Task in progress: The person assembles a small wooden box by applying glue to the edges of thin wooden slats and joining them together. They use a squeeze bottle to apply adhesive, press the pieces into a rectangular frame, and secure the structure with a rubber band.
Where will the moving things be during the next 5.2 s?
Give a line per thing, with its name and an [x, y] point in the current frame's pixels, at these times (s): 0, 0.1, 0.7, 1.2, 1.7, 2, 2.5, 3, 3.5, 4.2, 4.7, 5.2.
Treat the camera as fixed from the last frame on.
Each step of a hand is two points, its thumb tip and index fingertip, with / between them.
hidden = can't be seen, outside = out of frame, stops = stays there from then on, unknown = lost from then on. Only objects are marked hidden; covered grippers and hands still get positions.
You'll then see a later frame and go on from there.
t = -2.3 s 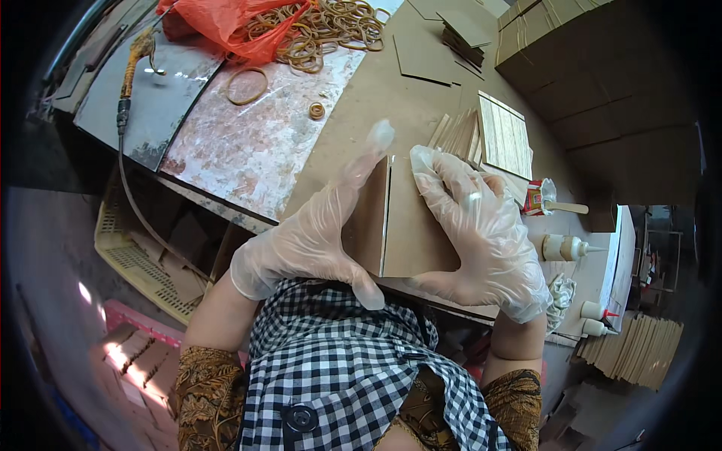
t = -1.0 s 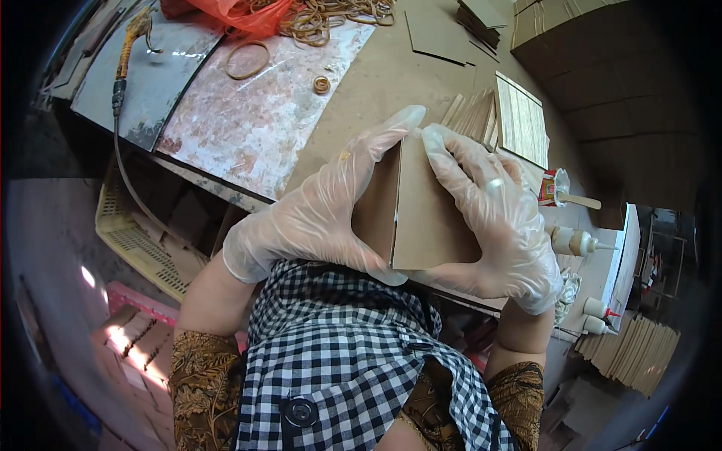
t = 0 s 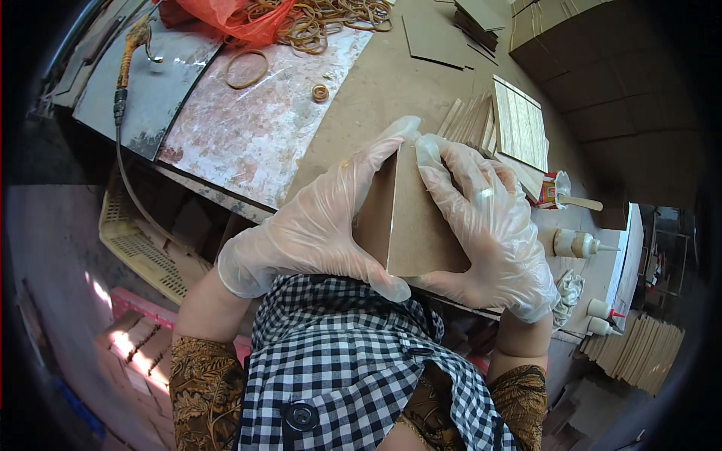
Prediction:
small brown fiberboard box: [411, 216] [411, 217] [508, 238] [461, 218] [451, 214] [446, 213] [445, 212] [451, 217] [451, 219] [447, 215] stops
left hand: [396, 296]/[403, 128] [395, 295]/[405, 128] [360, 319]/[355, 112] [386, 303]/[435, 148] [392, 277]/[436, 152] [389, 283]/[434, 156] [393, 302]/[434, 157] [402, 283]/[434, 157] [403, 284]/[433, 151] [399, 282]/[437, 161] [399, 277]/[441, 159] [407, 281]/[450, 162]
right hand: [432, 270]/[434, 160] [431, 269]/[432, 161] [534, 306]/[589, 202] [420, 266]/[488, 199] [424, 259]/[480, 199] [420, 260]/[480, 200] [418, 261]/[485, 199] [434, 273]/[480, 204] [427, 264]/[485, 173] [429, 252]/[490, 171] [413, 254]/[495, 177] [416, 249]/[494, 180]

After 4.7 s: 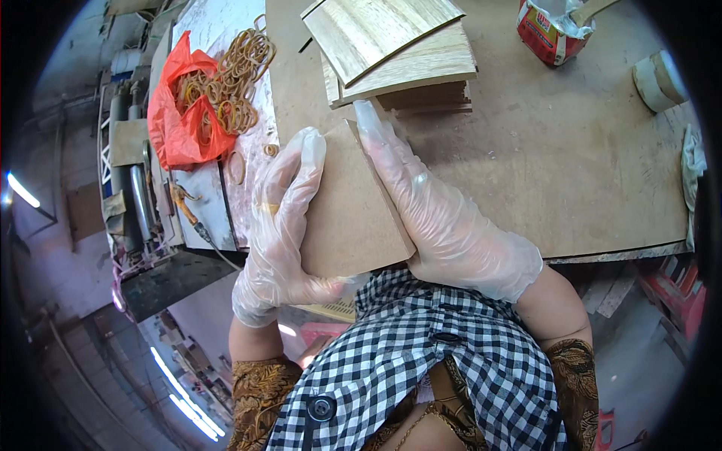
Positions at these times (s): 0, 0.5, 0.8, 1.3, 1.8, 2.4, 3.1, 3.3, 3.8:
small brown fiberboard box: [351, 203] [356, 202] [356, 203] [360, 203] [353, 203] [326, 219] [330, 215] [334, 211] [337, 208]
left hand: [360, 276]/[316, 154] [366, 279]/[323, 149] [360, 272]/[325, 146] [358, 266]/[322, 145] [360, 263]/[310, 147] [246, 224]/[273, 161] [256, 221]/[266, 157] [261, 249]/[262, 156] [238, 178]/[258, 161]
right hand: [395, 238]/[364, 120] [402, 229]/[368, 124] [400, 232]/[372, 121] [400, 229]/[372, 123] [403, 210]/[370, 120] [369, 226]/[344, 124] [364, 200]/[333, 123] [358, 230]/[336, 115] [335, 216]/[334, 113]

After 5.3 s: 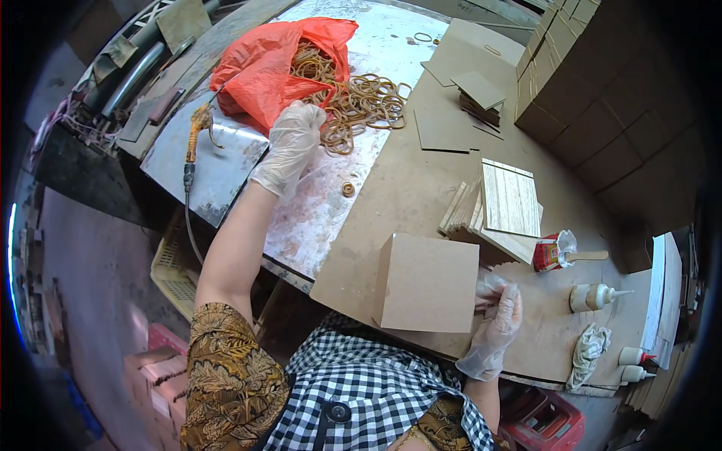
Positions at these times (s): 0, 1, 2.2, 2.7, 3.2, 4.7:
yellow rubber band: hidden [307, 96] [430, 219] [425, 248] [431, 250] [431, 245]
left hand: [320, 116]/[318, 116] [308, 83]/[317, 91] [373, 187]/[367, 124] [378, 216]/[385, 170] [380, 231]/[397, 213] [386, 229]/[408, 224]
right hand: [512, 290]/[497, 286] [555, 304]/[543, 284] [496, 244]/[492, 241] [471, 266]/[459, 250] [483, 259]/[469, 249] [470, 251]/[460, 244]

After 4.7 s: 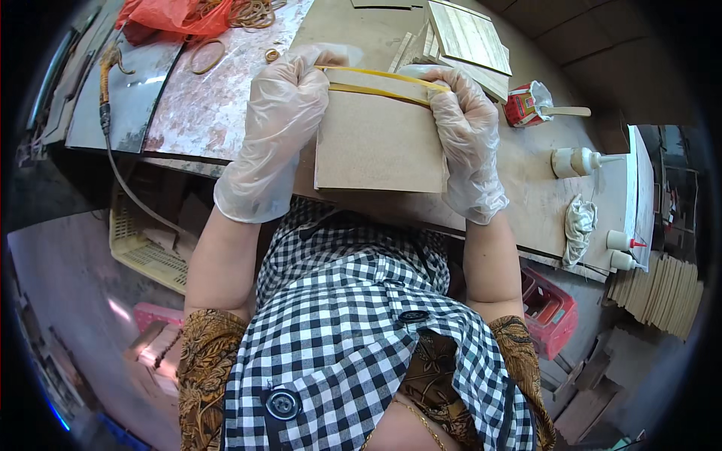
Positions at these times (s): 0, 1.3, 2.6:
small brown fiberboard box: [378, 135] [395, 137] [385, 137]
yellow rubber band: [379, 83] [415, 206] [398, 207]
left hand: [318, 75]/[345, 64] [379, 202]/[389, 80] [383, 204]/[395, 84]
right hand: [430, 85]/[415, 79] [404, 200]/[430, 141] [397, 210]/[433, 147]

